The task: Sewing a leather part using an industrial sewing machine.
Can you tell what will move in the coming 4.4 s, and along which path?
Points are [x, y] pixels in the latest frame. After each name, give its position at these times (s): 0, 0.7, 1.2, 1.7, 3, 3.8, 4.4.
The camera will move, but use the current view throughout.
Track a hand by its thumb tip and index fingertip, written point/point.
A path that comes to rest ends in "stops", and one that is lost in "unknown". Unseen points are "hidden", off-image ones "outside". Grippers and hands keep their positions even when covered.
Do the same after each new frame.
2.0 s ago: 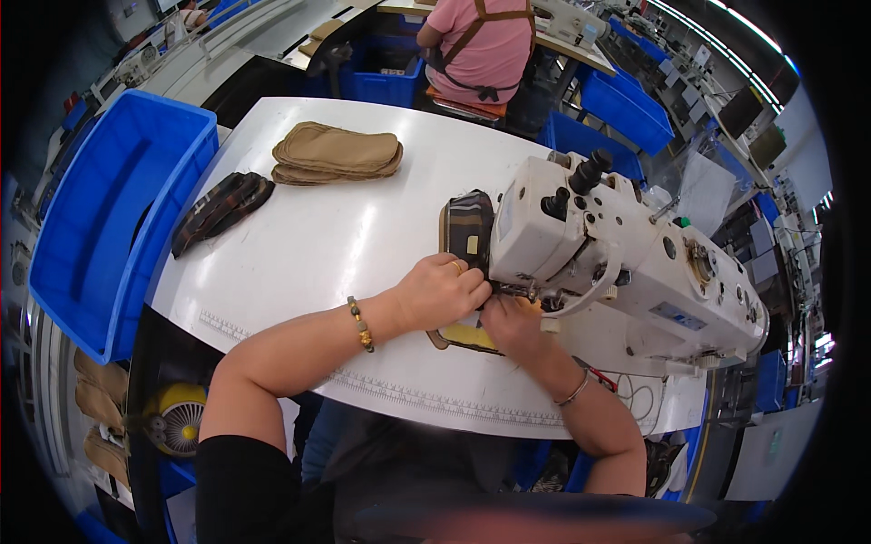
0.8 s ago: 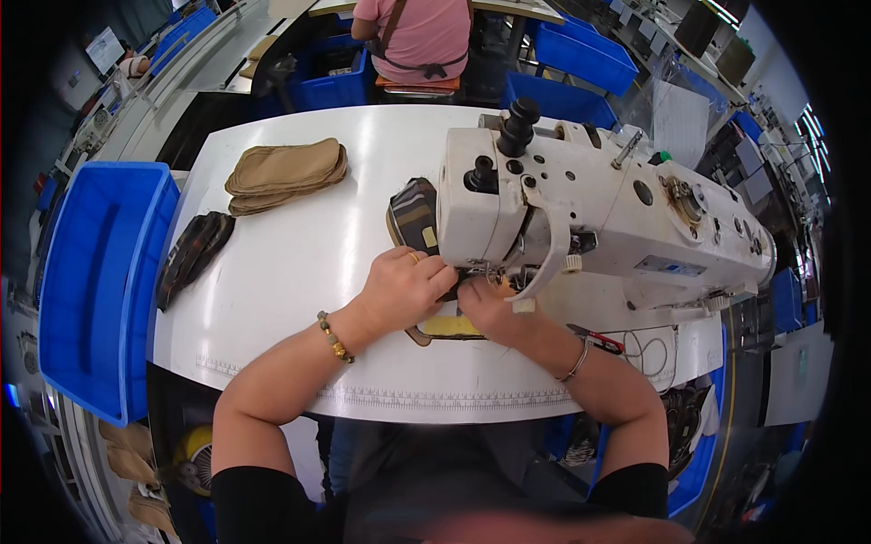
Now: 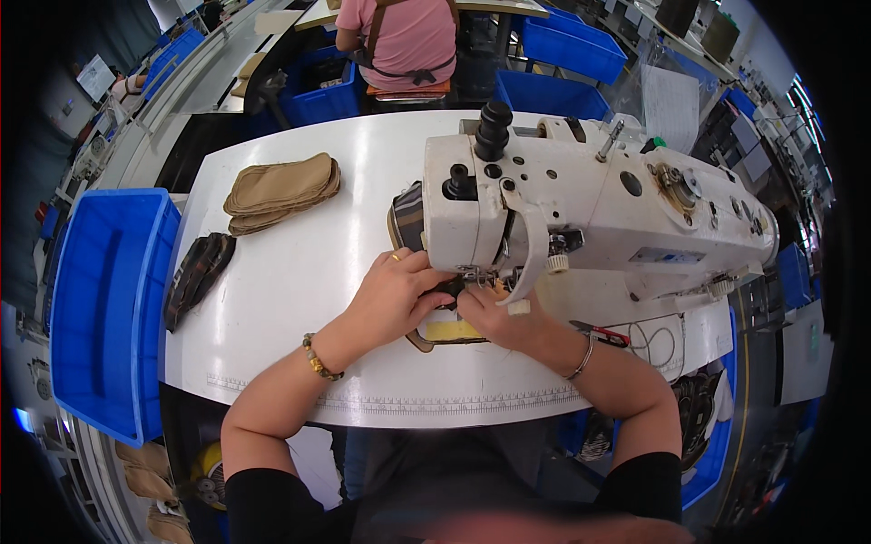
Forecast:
dark plaid pouch with tan lining: [412, 234] [423, 247] [444, 292] [448, 292] [414, 252] [399, 247] [389, 259]
right hand: [476, 292]/[460, 276] [470, 313]/[461, 289] [474, 328]/[456, 302] [475, 326]/[463, 307] [483, 325]/[468, 295] stops

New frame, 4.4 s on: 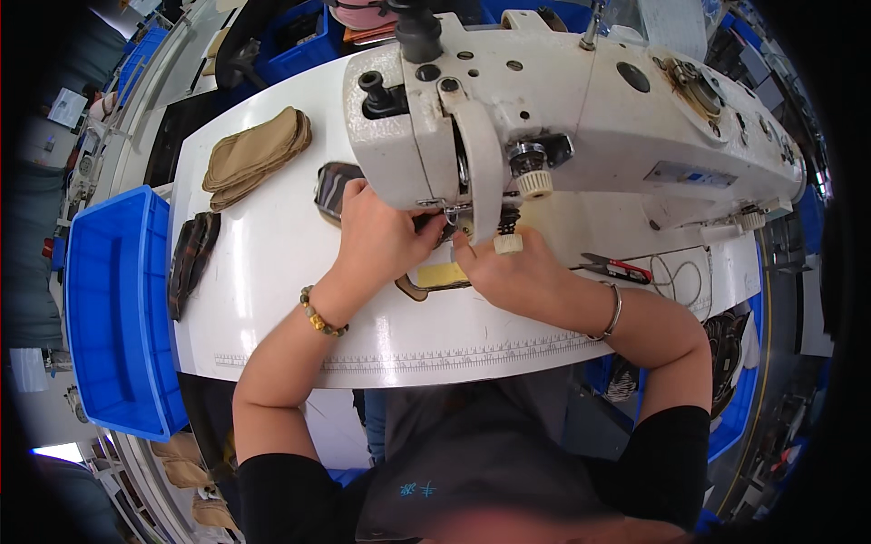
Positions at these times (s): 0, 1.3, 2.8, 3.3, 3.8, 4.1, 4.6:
dark plaid pouch with tan lining: [370, 204] [375, 235] [360, 240] [357, 240] [360, 238] [361, 239] [379, 254]
left hand: [436, 222]/[440, 203] [429, 225]/[427, 201] [415, 262]/[441, 238] [428, 257]/[451, 232] [421, 258]/[440, 236] [423, 254]/[435, 238] [424, 246]/[435, 231]
right hand: [481, 263]/[461, 233] [474, 258]/[460, 238] [462, 288]/[461, 273] [461, 284]/[462, 272] [467, 279]/[462, 270] [464, 281]/[463, 272] [468, 267]/[456, 248]

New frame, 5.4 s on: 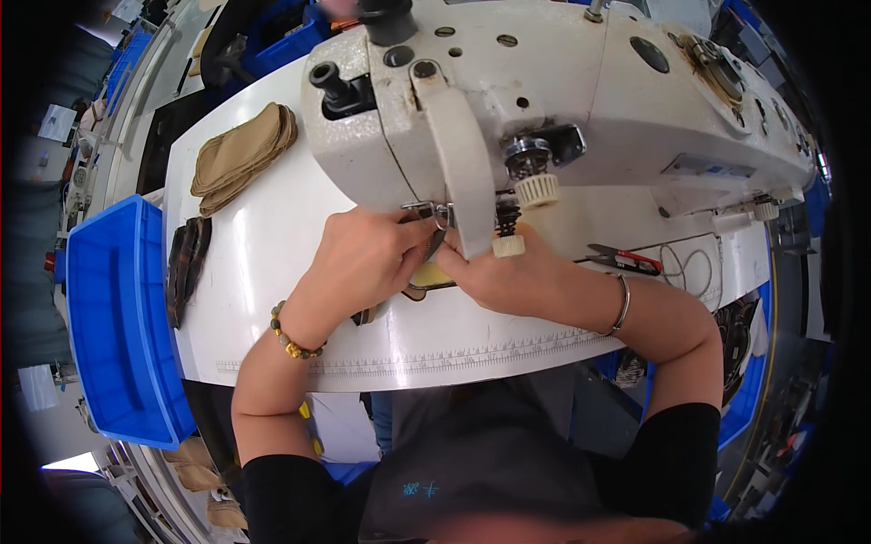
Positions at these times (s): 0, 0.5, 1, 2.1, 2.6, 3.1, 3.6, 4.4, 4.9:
dark plaid pouch with tan lining: [389, 272] [397, 279] [402, 273] [423, 296] [428, 292] [432, 291] [433, 287] [411, 247] [411, 242]
left hand: [418, 244]/[428, 231] [432, 244]/[438, 227] [400, 217]/[414, 205] [426, 249]/[439, 229] [425, 247]/[440, 225] [434, 271]/[451, 251] [431, 281]/[454, 260] [412, 277]/[437, 254] [429, 289]/[442, 275]
right hand: [473, 263]/[462, 250] [476, 262]/[469, 254] [481, 251]/[473, 239] [459, 289]/[460, 274] [465, 279]/[467, 273] [468, 315]/[468, 297] [469, 322]/[469, 294] [458, 315]/[452, 302] [466, 319]/[467, 304]

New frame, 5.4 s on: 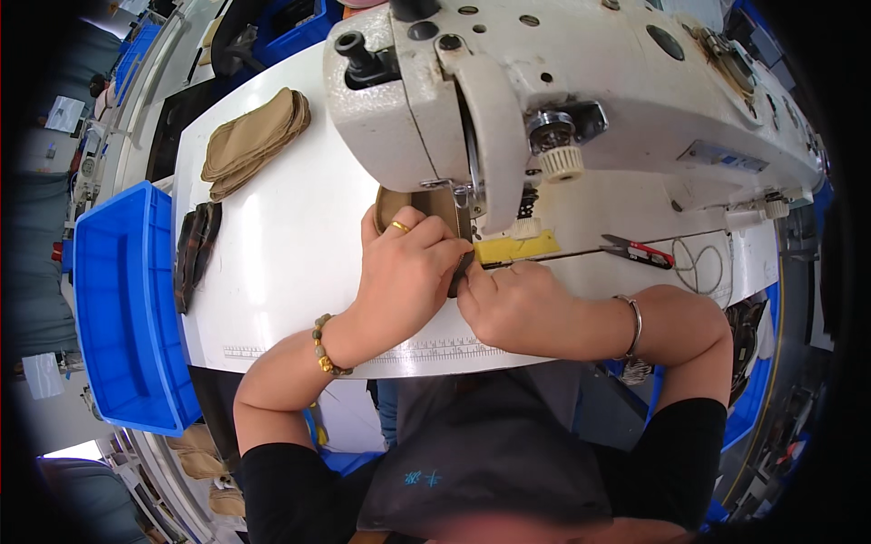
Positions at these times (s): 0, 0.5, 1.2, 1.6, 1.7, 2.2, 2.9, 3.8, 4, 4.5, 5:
dark plaid pouch with tan lining: [426, 218] [434, 202] [419, 206] [424, 206] [428, 206] [394, 191] [385, 185] [371, 184] [363, 178] stops
left hand: [451, 262]/[462, 252] [434, 248]/[453, 220] [440, 248]/[454, 233] [448, 255]/[460, 242] [447, 256]/[461, 241] [442, 228]/[453, 207] [432, 235]/[455, 212] [432, 241]/[445, 218] [425, 232]/[441, 210] [433, 234]/[444, 215] [434, 240]/[458, 215]
right hand: [488, 304]/[484, 285] [481, 265]/[485, 261] [479, 279]/[483, 272] [480, 295]/[485, 286] [480, 294]/[485, 284] [476, 260]/[472, 243] [481, 260]/[475, 244] [480, 227]/[482, 215] [475, 219]/[488, 216] [485, 246]/[471, 227] [489, 239]/[473, 217]

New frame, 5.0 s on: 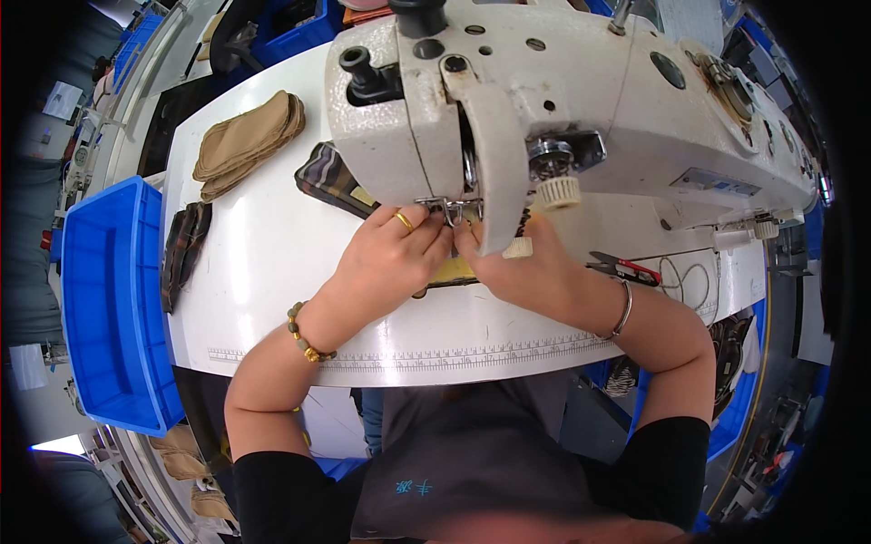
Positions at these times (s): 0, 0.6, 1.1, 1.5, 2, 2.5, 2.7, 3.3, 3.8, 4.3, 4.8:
dark plaid pouch with tan lining: [351, 189] [354, 178] [358, 183] [357, 198] [352, 202] [351, 209] [347, 203] [349, 215] [350, 210] [345, 231] [346, 218]
left hand: [424, 250]/[448, 227] [419, 231]/[426, 216] [425, 240]/[436, 223] [431, 246]/[440, 226] [425, 241]/[438, 218] [423, 246]/[445, 222] [425, 247]/[445, 221] [420, 247]/[436, 220] [427, 225]/[426, 211] [426, 240]/[442, 220] [420, 225]/[439, 206]
right hand: [477, 251]/[463, 229] [469, 231]/[470, 224] [463, 227]/[467, 227] [480, 254]/[467, 238] [480, 257]/[465, 238] [479, 263]/[486, 257] [479, 262]/[480, 251] [471, 252]/[471, 245] [477, 256]/[482, 248] [461, 230]/[469, 240] [481, 248]/[464, 226]

